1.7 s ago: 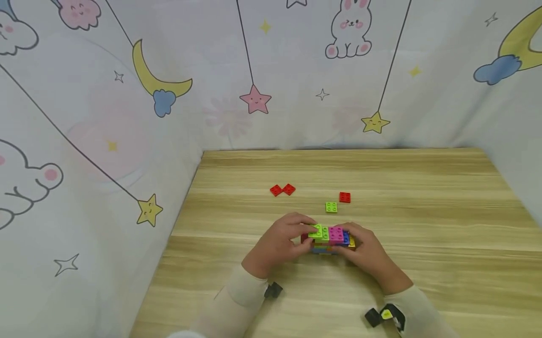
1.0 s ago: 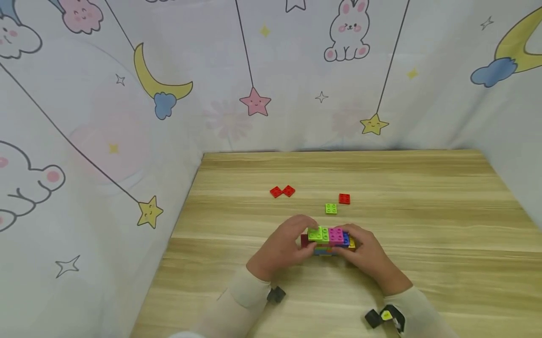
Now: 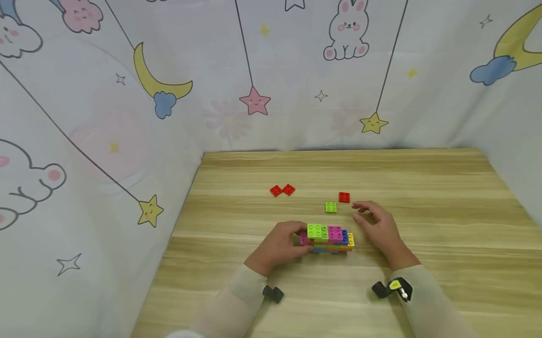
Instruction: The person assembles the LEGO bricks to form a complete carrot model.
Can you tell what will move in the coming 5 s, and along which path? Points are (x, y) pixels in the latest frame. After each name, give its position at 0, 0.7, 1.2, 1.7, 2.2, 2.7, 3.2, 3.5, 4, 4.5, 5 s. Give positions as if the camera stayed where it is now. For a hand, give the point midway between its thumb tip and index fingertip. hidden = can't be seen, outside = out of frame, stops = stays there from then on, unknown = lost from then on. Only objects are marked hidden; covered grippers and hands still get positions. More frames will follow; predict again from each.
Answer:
red square LEGO brick: (344, 197) (343, 197) (347, 198) (339, 215) (329, 230) stops
right hand: (347, 208) (338, 197) (340, 197) (334, 216) (322, 235) (322, 237) (321, 236) (321, 238) (320, 236) (336, 209) (325, 205)

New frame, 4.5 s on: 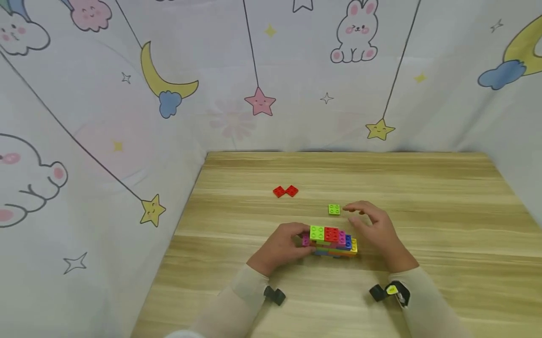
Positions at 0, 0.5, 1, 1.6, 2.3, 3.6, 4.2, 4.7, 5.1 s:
lime green square LEGO brick: (334, 209) (334, 209) (334, 209) (344, 207) (346, 233) stops
left hand: (311, 241) (310, 242) (310, 241) (311, 242) (310, 241) (311, 241) (280, 199) (275, 189) (275, 187)
right hand: (340, 212) (329, 207) (328, 210) (336, 207) (338, 235) (335, 235) (331, 236) stops

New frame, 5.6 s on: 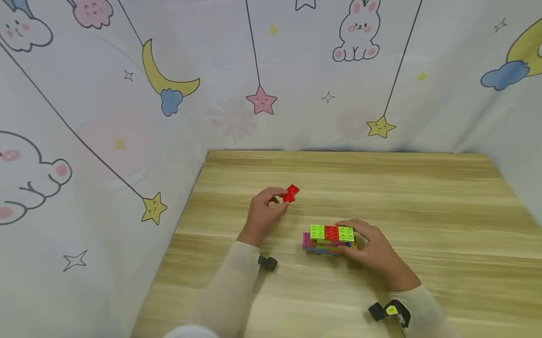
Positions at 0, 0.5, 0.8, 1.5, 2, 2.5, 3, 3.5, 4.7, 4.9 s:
red square LEGO brick: (289, 198) (310, 227) (310, 229) stops
red square LEGO brick: (293, 190) (293, 190) (293, 190) (293, 190) (293, 190) (293, 190) (293, 190) (293, 190) (342, 206) (353, 211)
left hand: (285, 198) (303, 229) (307, 232) (307, 234) (309, 228) (308, 239) (302, 241) (301, 243) (305, 241) (306, 240)
right hand: (330, 235) (330, 235) (330, 235) (330, 237) (330, 236) (334, 226) (326, 199) (295, 196) (333, 206) (345, 209)

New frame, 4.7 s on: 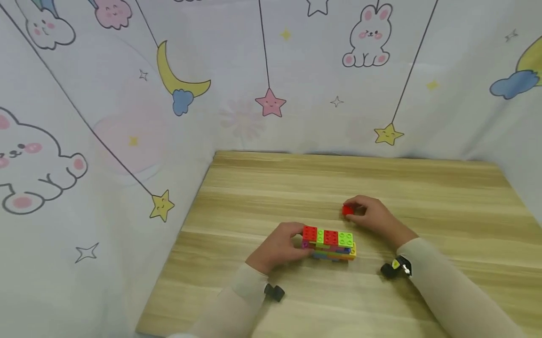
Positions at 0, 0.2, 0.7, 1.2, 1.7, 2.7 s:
lime green square LEGO brick: (320, 236) (320, 236) (320, 236) (320, 236) (320, 236) (322, 224)
red square LEGO brick: (331, 238) (331, 238) (331, 238) (331, 238) (331, 238) (333, 224)
lime green square LEGO brick: (346, 239) (346, 239) (346, 239) (346, 239) (346, 239) (345, 225)
red square LEGO brick: (310, 234) (310, 234) (310, 234) (310, 234) (310, 234) (313, 219)
red square LEGO brick: (347, 210) (359, 216) (362, 232) (356, 237) (357, 238) (354, 222)
right hand: (339, 210) (350, 214) (354, 233) (348, 238) stops

